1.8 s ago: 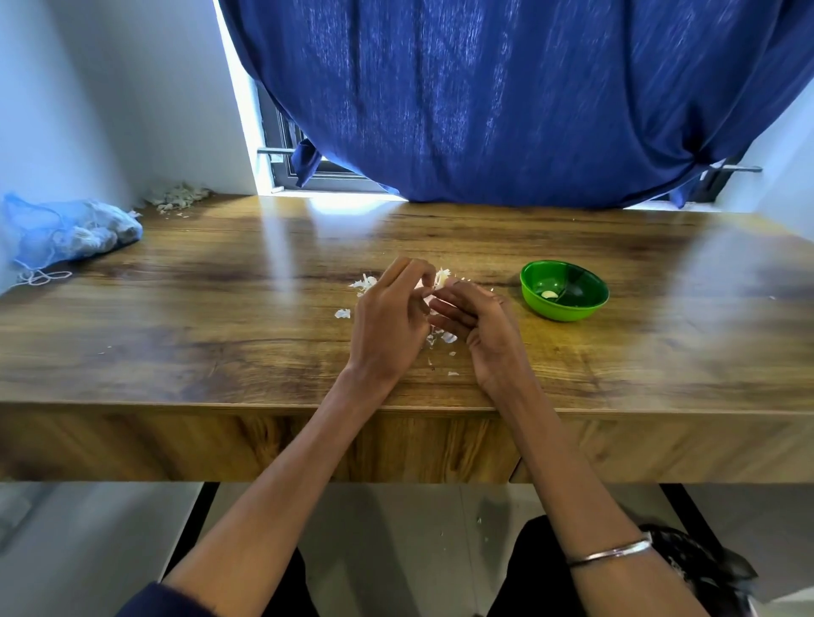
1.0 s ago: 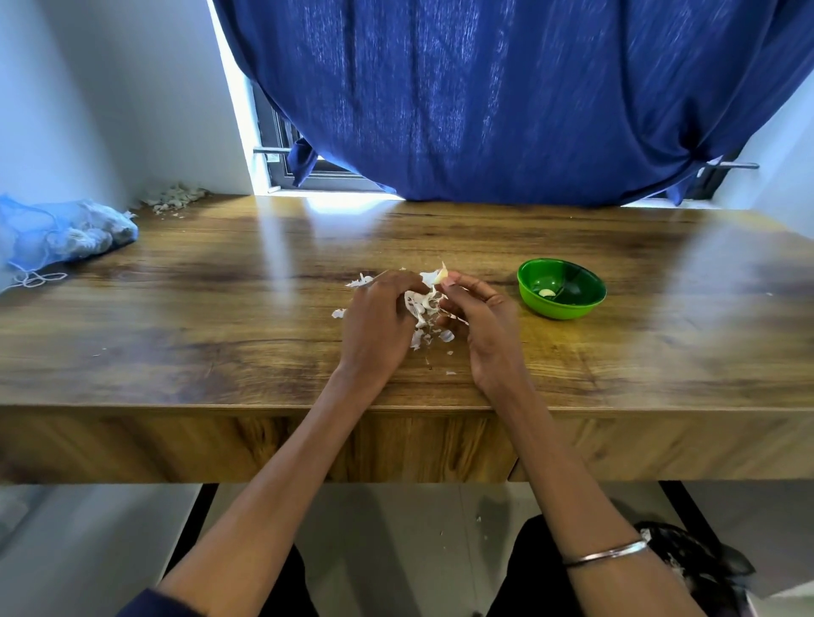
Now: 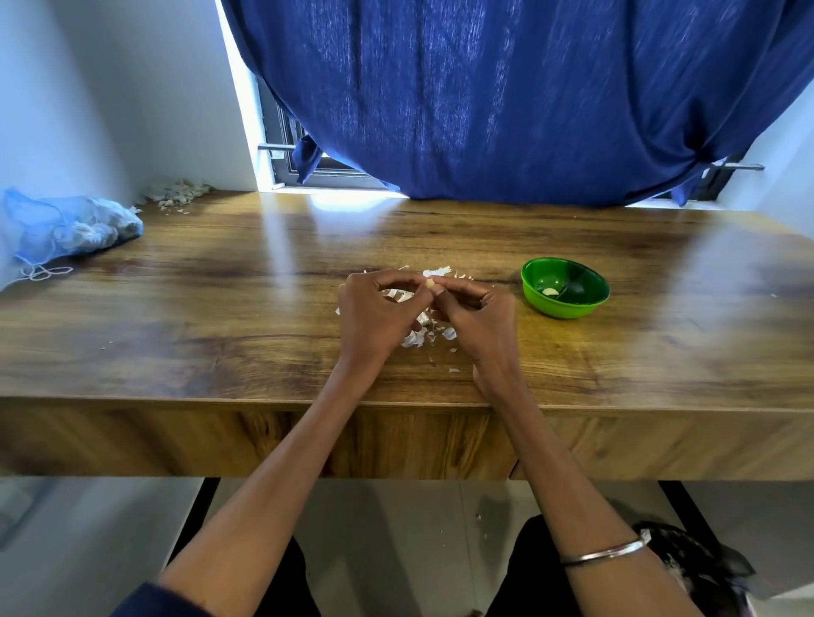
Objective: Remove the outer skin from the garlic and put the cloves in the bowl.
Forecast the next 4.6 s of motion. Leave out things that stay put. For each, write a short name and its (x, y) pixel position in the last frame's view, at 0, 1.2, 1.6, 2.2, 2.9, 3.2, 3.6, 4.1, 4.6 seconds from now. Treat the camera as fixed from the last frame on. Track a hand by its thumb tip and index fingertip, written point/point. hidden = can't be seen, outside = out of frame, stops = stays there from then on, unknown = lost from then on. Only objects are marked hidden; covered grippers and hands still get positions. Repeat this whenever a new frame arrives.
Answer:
left hand: (431, 281)/(427, 278) (426, 288)/(417, 284) (425, 288)/(423, 289) (427, 290)/(425, 297) (437, 292)/(428, 290) (431, 294)/(428, 289) (424, 289)/(427, 293) (427, 285)/(427, 289) (413, 293)/(429, 278)

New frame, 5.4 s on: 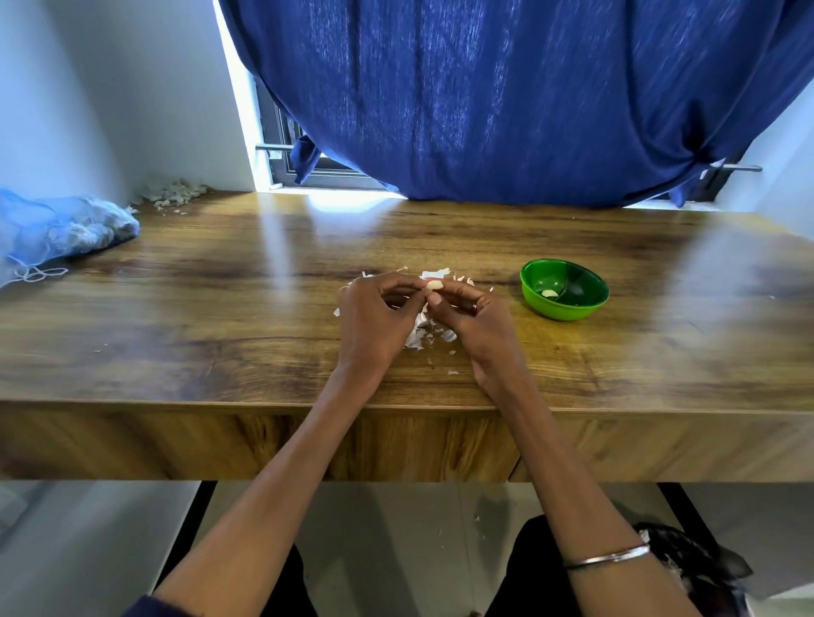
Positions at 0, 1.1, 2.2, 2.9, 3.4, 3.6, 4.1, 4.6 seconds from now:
pale yellow garlic clove: (434, 285) (438, 285) (426, 297) (425, 294) (420, 298) (418, 302) (419, 297) (426, 291)
left hand: (427, 291)/(426, 281) (429, 294)/(430, 283) (428, 301)/(421, 297) (429, 294)/(422, 289) (422, 304)/(418, 297) (422, 308)/(415, 303) (415, 296)/(415, 298) (426, 296)/(427, 288)
right hand: (428, 299)/(431, 283) (439, 291)/(439, 287) (427, 307)/(429, 297) (430, 302)/(428, 292) (423, 308)/(423, 297) (423, 311)/(422, 299) (428, 307)/(426, 298) (431, 300)/(431, 291)

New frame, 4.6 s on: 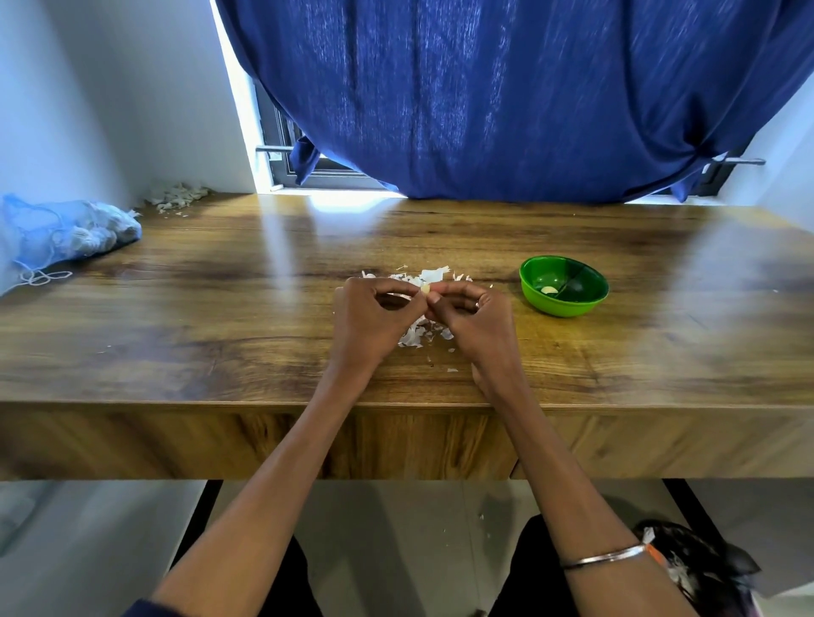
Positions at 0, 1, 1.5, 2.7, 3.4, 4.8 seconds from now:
left hand: (425, 294)/(425, 286) (425, 304)/(415, 300) (427, 294)/(418, 298) (401, 277)/(408, 274) (421, 292)/(423, 285) (428, 295)/(425, 288)

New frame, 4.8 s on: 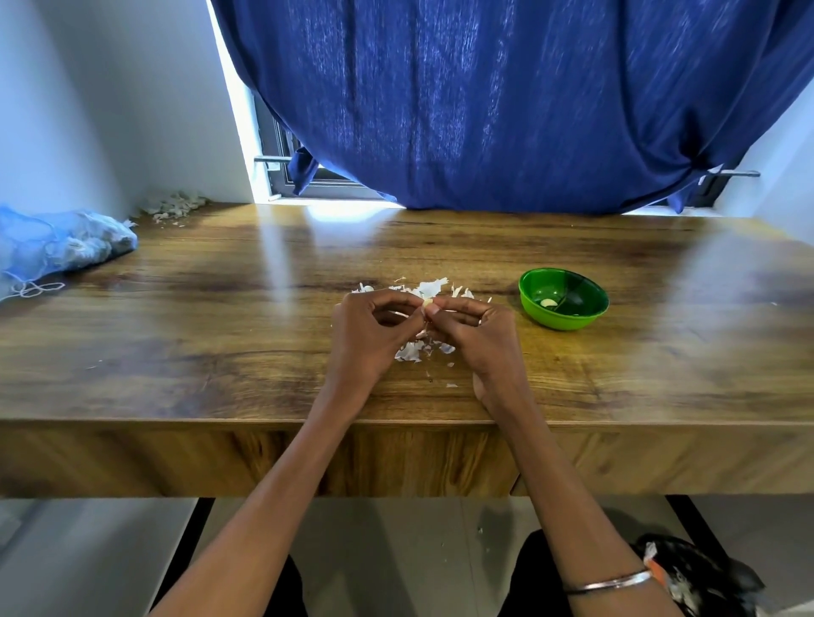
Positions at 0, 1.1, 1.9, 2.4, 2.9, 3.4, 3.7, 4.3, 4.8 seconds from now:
left hand: (427, 309)/(424, 301) (432, 313)/(427, 304) (416, 316)/(415, 317) (411, 305)/(421, 300) (419, 298)/(424, 290) (427, 305)/(428, 293) (420, 300)/(422, 293) (430, 306)/(417, 304) (435, 309)/(424, 307)
right hand: (426, 310)/(430, 303) (432, 308)/(434, 298) (422, 319)/(423, 310) (431, 306)/(428, 303) (430, 308)/(426, 297) (442, 302)/(436, 294) (437, 305)/(430, 295) (429, 308)/(428, 302) (426, 314)/(423, 308)

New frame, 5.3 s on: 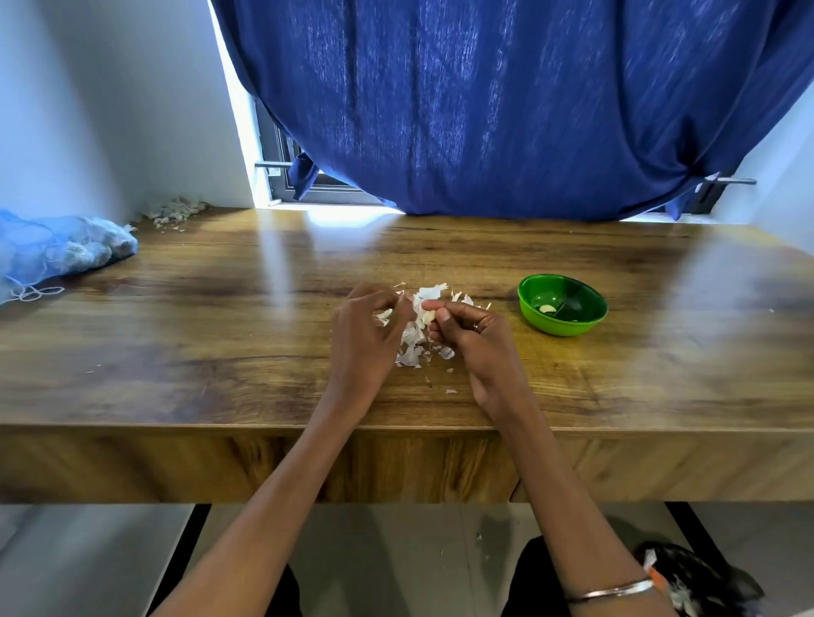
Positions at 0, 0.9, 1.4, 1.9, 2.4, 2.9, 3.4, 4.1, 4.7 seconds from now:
pale yellow garlic clove: (430, 314) (551, 284) (548, 293) (546, 300) stops
garlic clove with long thin stem: hidden hidden hidden hidden hidden (445, 303) (435, 291) (423, 306) (424, 299)
left hand: (409, 298)/(412, 307) (389, 313)/(405, 288) (399, 303)/(410, 289) (390, 303)/(399, 293) (369, 317)/(380, 296) (406, 306)/(400, 306) (439, 293)/(435, 272) (414, 308)/(422, 303) (397, 304)/(415, 294)
right hand: (437, 318)/(426, 306) (559, 272)/(555, 268) (512, 255)/(519, 285) (425, 309)/(422, 302) (420, 324)/(416, 312) (438, 308)/(449, 303) (437, 299)/(426, 283) (428, 313)/(425, 301) (433, 303)/(427, 302)

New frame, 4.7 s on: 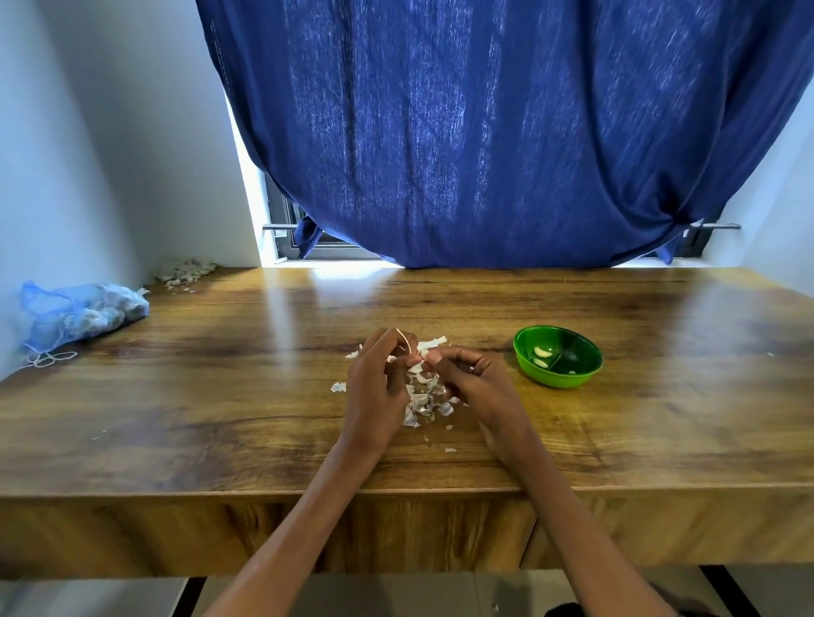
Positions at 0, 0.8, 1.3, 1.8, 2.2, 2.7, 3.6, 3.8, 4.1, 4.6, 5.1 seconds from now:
left hand: (395, 362)/(412, 352) (424, 360)/(425, 340) (411, 363)/(422, 355) (417, 363)/(429, 354) (409, 360)/(424, 354) (418, 364)/(422, 354) (393, 376)/(416, 364) (402, 366)/(414, 359) (420, 362)/(424, 352) (420, 362)/(422, 356) (420, 362)/(420, 360)
right hand: (430, 360)/(424, 359) (428, 362)/(428, 357) (424, 369)/(422, 373) (432, 367)/(431, 381) (423, 372)/(416, 376) (424, 370)/(427, 369) (424, 369)/(424, 364) (426, 368)/(424, 362) (431, 365)/(431, 358) (431, 363)/(430, 354) (419, 370)/(422, 366)

